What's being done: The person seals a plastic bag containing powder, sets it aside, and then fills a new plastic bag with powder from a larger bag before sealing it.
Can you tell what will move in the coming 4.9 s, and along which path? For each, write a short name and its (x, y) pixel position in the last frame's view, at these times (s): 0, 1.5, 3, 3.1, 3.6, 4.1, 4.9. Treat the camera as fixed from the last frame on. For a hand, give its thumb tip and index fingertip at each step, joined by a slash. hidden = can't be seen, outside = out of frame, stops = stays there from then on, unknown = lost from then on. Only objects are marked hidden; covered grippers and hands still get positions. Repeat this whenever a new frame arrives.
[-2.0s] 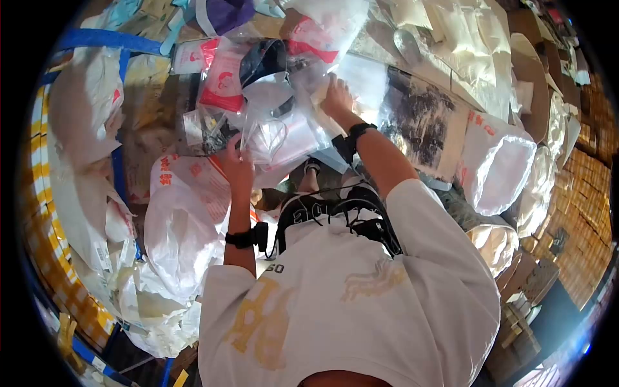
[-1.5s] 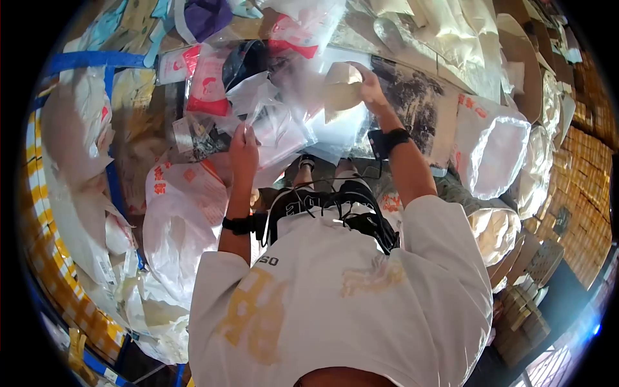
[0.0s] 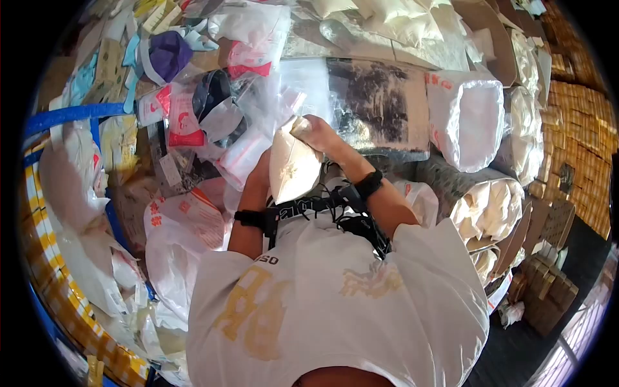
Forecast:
small plastic bag of cream powder: (293, 162) (296, 161) (289, 152) (290, 152) (304, 155) (295, 144) (299, 140)
left hand: (280, 141)/(296, 142) (285, 147)/(300, 145) (272, 140)/(277, 141) (272, 138)/(274, 140) (287, 133)/(290, 142) (272, 124)/(278, 125) (282, 128)/(278, 134)
right hand: (292, 134)/(296, 124) (302, 124)/(310, 132) (294, 127)/(293, 131) (296, 127)/(293, 133) (303, 137)/(298, 136) (294, 126)/(297, 122) (309, 128)/(309, 129)

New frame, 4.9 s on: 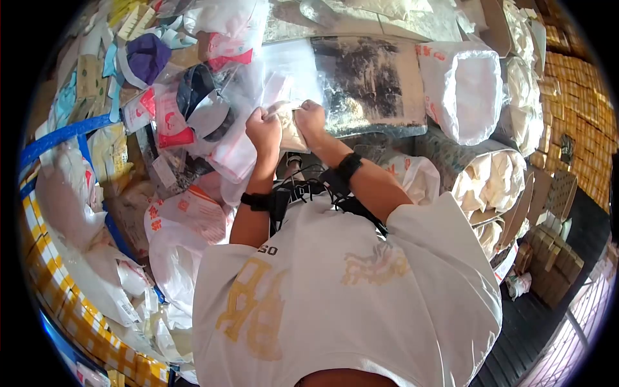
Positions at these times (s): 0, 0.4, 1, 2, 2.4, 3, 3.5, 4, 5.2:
small plastic bag of cream powder: (288, 126) (285, 120) (275, 110) (265, 110) (253, 115) (232, 137) (250, 131) (292, 133) (299, 142)
clear zip bag with red seal line: (286, 119) (284, 119) (275, 109) (265, 111) (253, 117) (231, 139) (249, 134) (294, 136) (299, 143)
left hand: (268, 115)/(266, 122) (278, 127)/(271, 108) (263, 110)/(257, 106) (265, 109)/(261, 103) (245, 117)/(252, 108) (222, 143)/(218, 132) (232, 135)/(230, 126) (274, 129)/(276, 124) (280, 137)/(285, 135)
right hand: (297, 112)/(297, 113) (294, 106)/(293, 103) (289, 109)/(291, 104) (272, 107)/(286, 110) (267, 123)/(266, 124) (304, 143)/(300, 109) (286, 113)/(277, 87) (308, 110)/(303, 108) (320, 137)/(311, 129)

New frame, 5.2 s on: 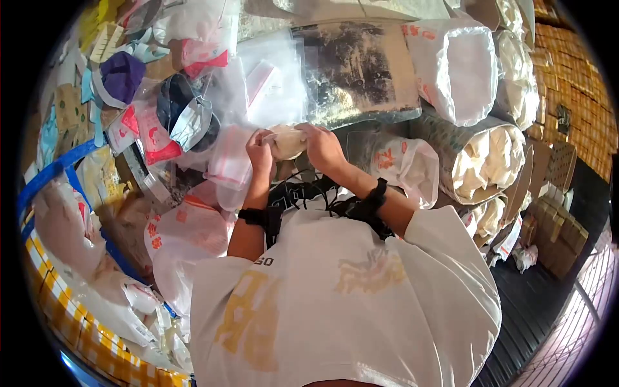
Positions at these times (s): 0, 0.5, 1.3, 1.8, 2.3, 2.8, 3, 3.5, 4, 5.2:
small plastic bag of cream powder: (287, 143) (286, 134) (277, 136) stops
clear zip bag with red seal line: (287, 144) (286, 134) (277, 136) (276, 137) (276, 141) (280, 140) (278, 141) (279, 140) (280, 141) (278, 134)
left hand: (267, 140)/(272, 136) (273, 136)/(267, 127) (260, 133)/(254, 133) (254, 137)/(254, 135) (268, 162)/(273, 147) (258, 152)/(258, 150) (262, 152)/(258, 149) (267, 156)/(262, 152) (270, 155)/(265, 152) (257, 136)/(255, 138)
right hand: (308, 136)/(298, 128) (304, 124)/(300, 124) (291, 131)/(296, 129) (294, 133)/(297, 127) (305, 151)/(292, 144) (307, 148)/(302, 141) (301, 142)/(302, 137) (308, 142)/(302, 136) (307, 145)/(304, 137) (297, 127)/(299, 119)

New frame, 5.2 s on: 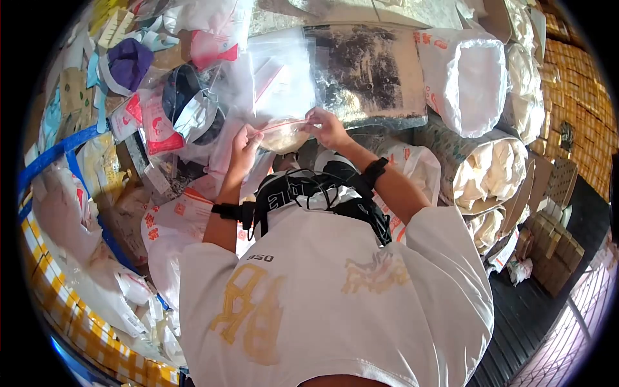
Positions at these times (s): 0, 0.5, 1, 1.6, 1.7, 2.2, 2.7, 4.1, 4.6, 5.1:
left hand: (262, 134)/(260, 136) (267, 134)/(267, 129) (264, 132)/(265, 127) (270, 134)/(272, 126) (267, 131)/(270, 125) (256, 126)/(261, 131) (259, 127)/(262, 129) (302, 125)/(293, 119) (288, 122)/(285, 123) (263, 132)/(260, 132)
right hand: (303, 128)/(305, 120) (302, 122)/(299, 121) (302, 127)/(296, 122) (295, 135)/(292, 128) (295, 132)/(294, 128) (301, 117)/(297, 126) (306, 118)/(304, 128) (304, 113)/(304, 121) (305, 114)/(304, 121) (302, 114)/(299, 123)

